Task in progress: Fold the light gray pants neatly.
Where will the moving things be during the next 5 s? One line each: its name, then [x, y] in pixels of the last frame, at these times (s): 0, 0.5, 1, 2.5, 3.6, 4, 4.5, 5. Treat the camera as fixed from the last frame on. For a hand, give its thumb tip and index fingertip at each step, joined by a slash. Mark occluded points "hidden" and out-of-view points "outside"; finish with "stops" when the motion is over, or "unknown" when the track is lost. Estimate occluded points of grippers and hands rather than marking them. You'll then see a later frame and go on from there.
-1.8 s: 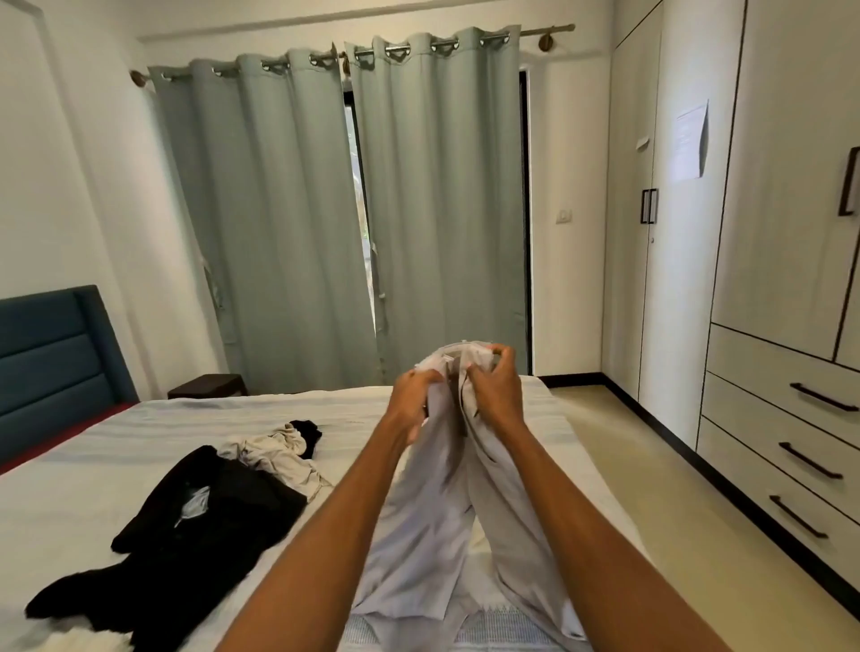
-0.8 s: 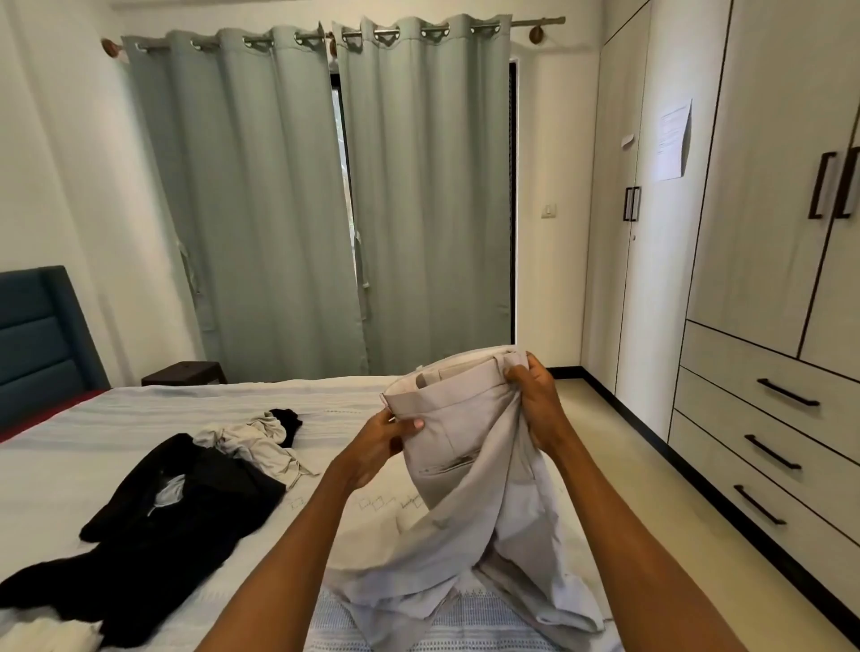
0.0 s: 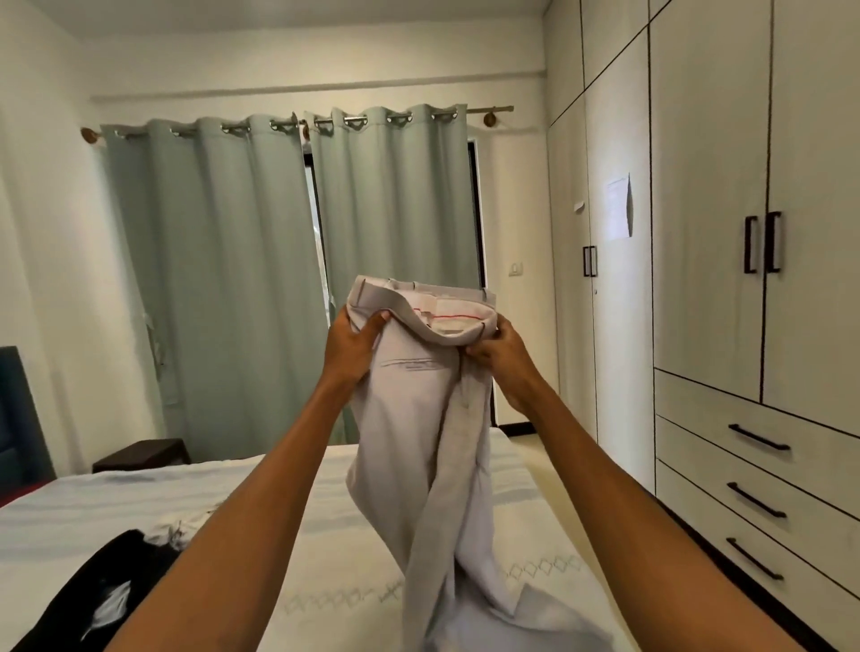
light gray pants: [427, 457] [432, 493] [445, 511] [447, 369] outside outside outside outside
left hand: [386, 310]/[374, 303] [385, 375]/[379, 378] [416, 448]/[417, 449] [424, 364]/[423, 360] outside outside outside outside
right hand: [466, 350]/[471, 322] [472, 370]/[473, 370] [476, 427]/[476, 442] [479, 339]/[481, 336] outside outside outside outside

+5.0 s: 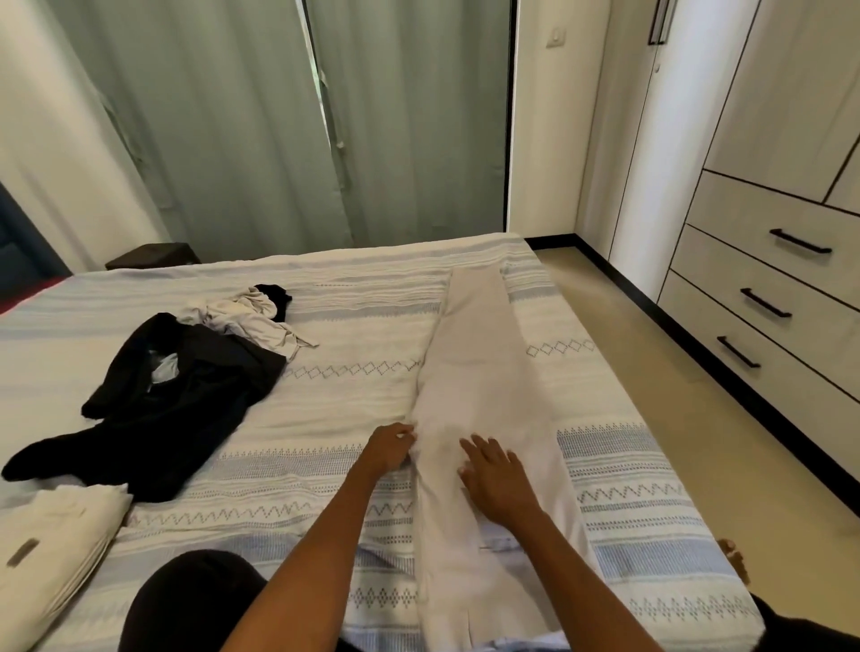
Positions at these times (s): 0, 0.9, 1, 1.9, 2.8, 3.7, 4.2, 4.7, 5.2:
light gray pants: [484, 444] [487, 427] [485, 428] [474, 448] [474, 448] [475, 316] [465, 483] stops
left hand: [410, 435]/[409, 433] [424, 412]/[429, 414] [426, 416]/[423, 412] [445, 426]/[431, 405] [458, 311]/[450, 301] [448, 272]/[444, 277] [462, 292]/[463, 291] [456, 324]/[450, 318] [439, 380]/[429, 376]
right hand: [463, 469]/[465, 444] [491, 495]/[485, 485] [491, 498]/[485, 485] [514, 440]/[528, 420] [482, 303]/[489, 299] [491, 267]/[495, 269] [480, 285]/[486, 279] [470, 328]/[480, 323] [482, 379]/[502, 373]

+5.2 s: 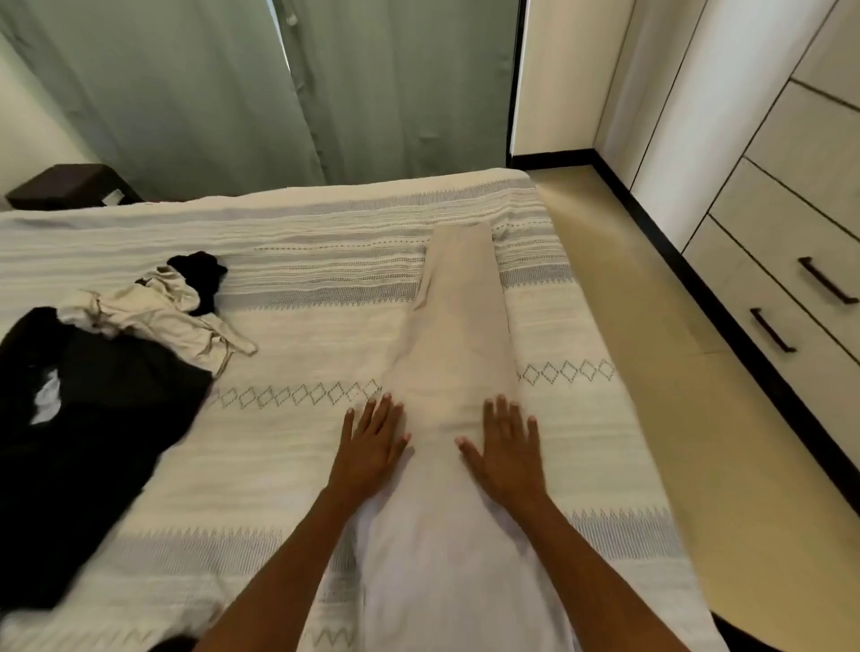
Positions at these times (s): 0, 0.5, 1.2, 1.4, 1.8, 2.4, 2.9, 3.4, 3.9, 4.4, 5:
light gray pants: [446, 450] [446, 450] [446, 450] [446, 450] [446, 450] [446, 450] [459, 366] [451, 360] [456, 438] [467, 508] [459, 508]
left hand: [405, 436]/[395, 415] [402, 545]/[396, 494] outside/[430, 596] outside/[411, 607] [440, 530]/[422, 485] [441, 292]/[434, 272] [440, 239]/[427, 252] [431, 218]/[430, 217] [430, 316]/[426, 312] [416, 509]/[436, 490] [432, 519]/[426, 492]
right hand: [462, 438]/[490, 414] [468, 576]/[486, 529] outside/[488, 594] outside/[501, 608] [487, 530]/[504, 499] [471, 272]/[477, 268] [483, 233]/[489, 232] [487, 215]/[485, 211] [509, 307]/[500, 316] [507, 519]/[498, 502] [495, 511]/[495, 485]

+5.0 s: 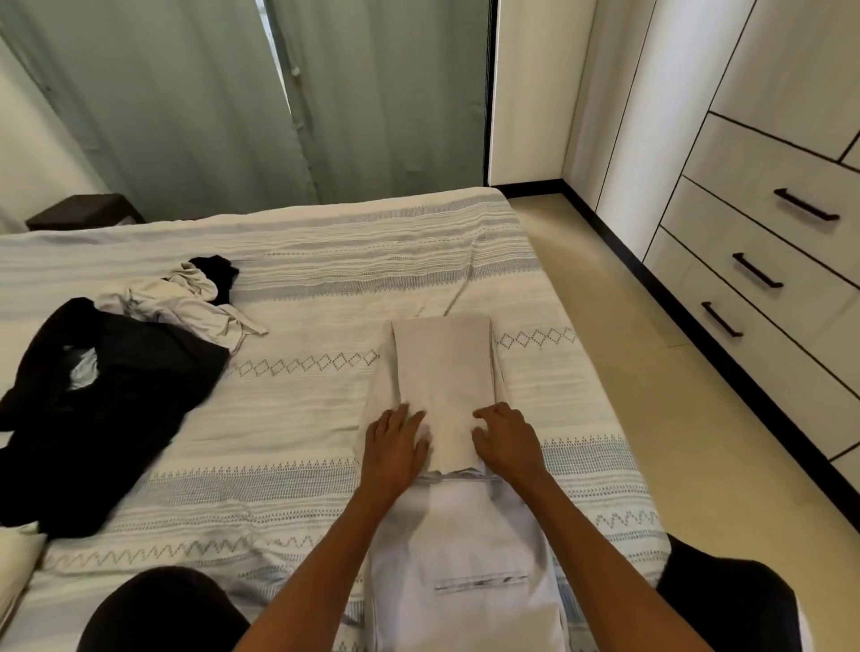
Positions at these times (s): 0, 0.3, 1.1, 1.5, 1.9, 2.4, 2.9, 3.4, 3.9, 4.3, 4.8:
light gray pants: [450, 481] [450, 476] [450, 476] [450, 476] [455, 479] [467, 481] [461, 476] [460, 469] [455, 429] [460, 420] [461, 428]
left hand: [425, 439]/[420, 425] [423, 388]/[416, 366] [414, 342]/[391, 322] [378, 420]/[354, 422] [384, 436]/[374, 439] [425, 502]/[428, 469] [433, 537]/[428, 512] [426, 528]/[427, 517] [418, 487]/[407, 474] [424, 427]/[409, 418] [431, 392]/[408, 396]
right hand: [477, 431]/[476, 415] [460, 387]/[468, 363] [453, 339]/[474, 317] [389, 452]/[403, 423] [436, 485]/[447, 456] [512, 554]/[504, 541] outside outside/[504, 629] [501, 453]/[492, 434] [494, 397]/[513, 370] [511, 409]/[511, 395]

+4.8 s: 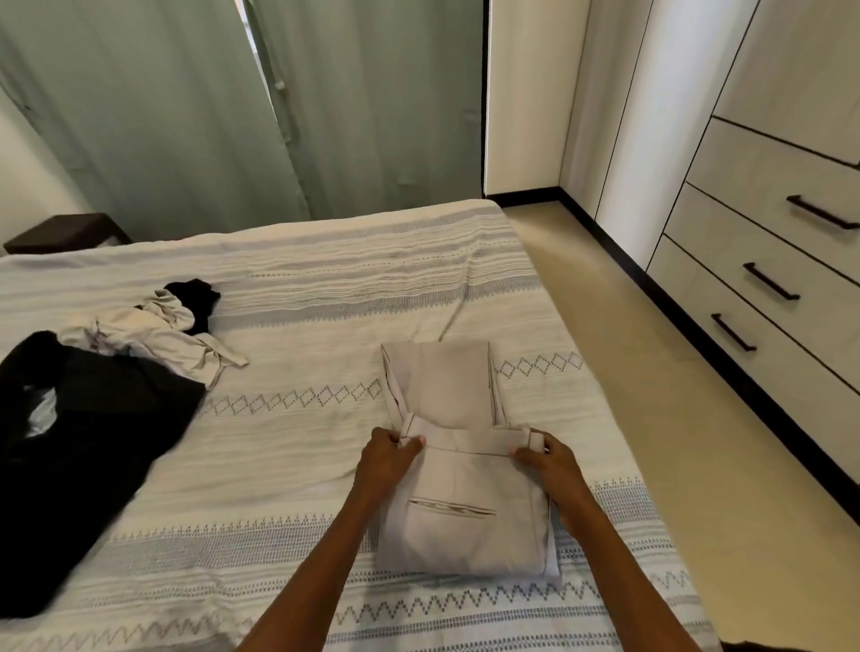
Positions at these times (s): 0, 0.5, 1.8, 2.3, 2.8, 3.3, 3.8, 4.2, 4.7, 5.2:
light gray pants: [460, 468] [451, 437] [438, 418] [441, 415] [451, 490] [446, 475] [441, 476] [444, 476] [457, 456] [381, 442]
left hand: [423, 437]/[398, 440] [381, 360]/[373, 358] [428, 494]/[402, 437] [404, 505]/[404, 478] [395, 518]/[390, 516] [380, 430]/[375, 422] [397, 431]/[361, 417] [447, 515]/[440, 468] [449, 481]/[453, 460] [364, 469]/[366, 447]
right hand: [514, 455]/[513, 439] [477, 351]/[479, 351] [464, 486]/[484, 449] [495, 493]/[492, 464] [522, 523]/[520, 512] [500, 455]/[520, 409] [494, 477]/[500, 433] [493, 472]/[498, 435] [541, 514]/[525, 513] [452, 490]/[400, 531]

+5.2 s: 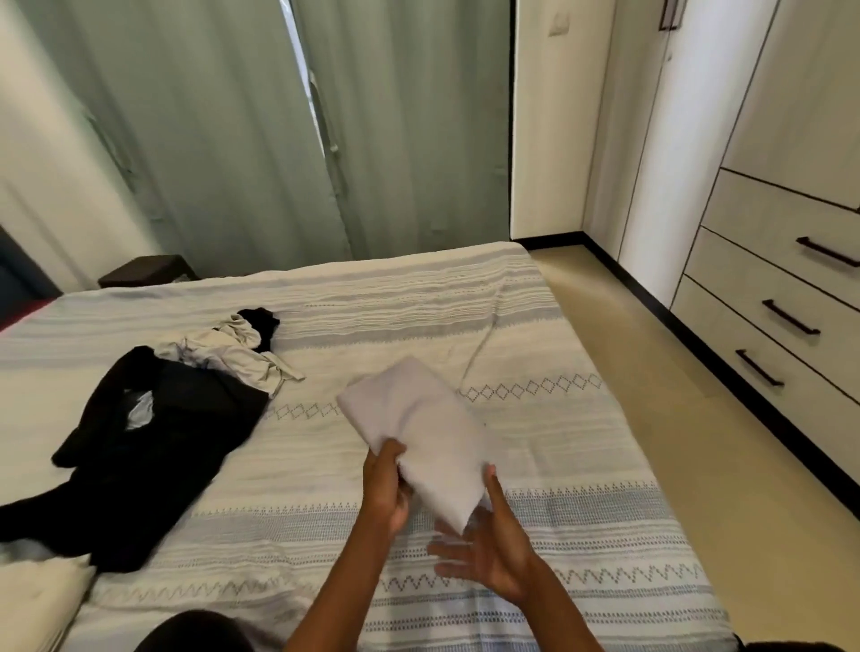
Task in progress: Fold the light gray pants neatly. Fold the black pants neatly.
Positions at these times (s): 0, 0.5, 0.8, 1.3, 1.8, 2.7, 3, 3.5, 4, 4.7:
light gray pants: [423, 433] [327, 475] [162, 530] outside outside stops
black pants: [148, 457] [148, 457] [148, 457] [148, 457] [148, 457] [146, 445] [125, 448] [386, 433] [448, 505] [362, 533]
left hand: [410, 451]/[411, 435] [171, 489]/[244, 469] [11, 574]/[49, 560] outside outside [7, 607]/[12, 574] [78, 516]/[87, 515] [366, 401]/[349, 372] [446, 544]/[455, 494] [293, 570]/[329, 554]
right hand: [484, 469]/[439, 508] [376, 451]/[365, 445] [202, 493]/[200, 493] outside outside [111, 485]/[115, 479] [201, 401]/[188, 396] [461, 417]/[443, 406] [536, 547]/[509, 526] [340, 507]/[308, 495]

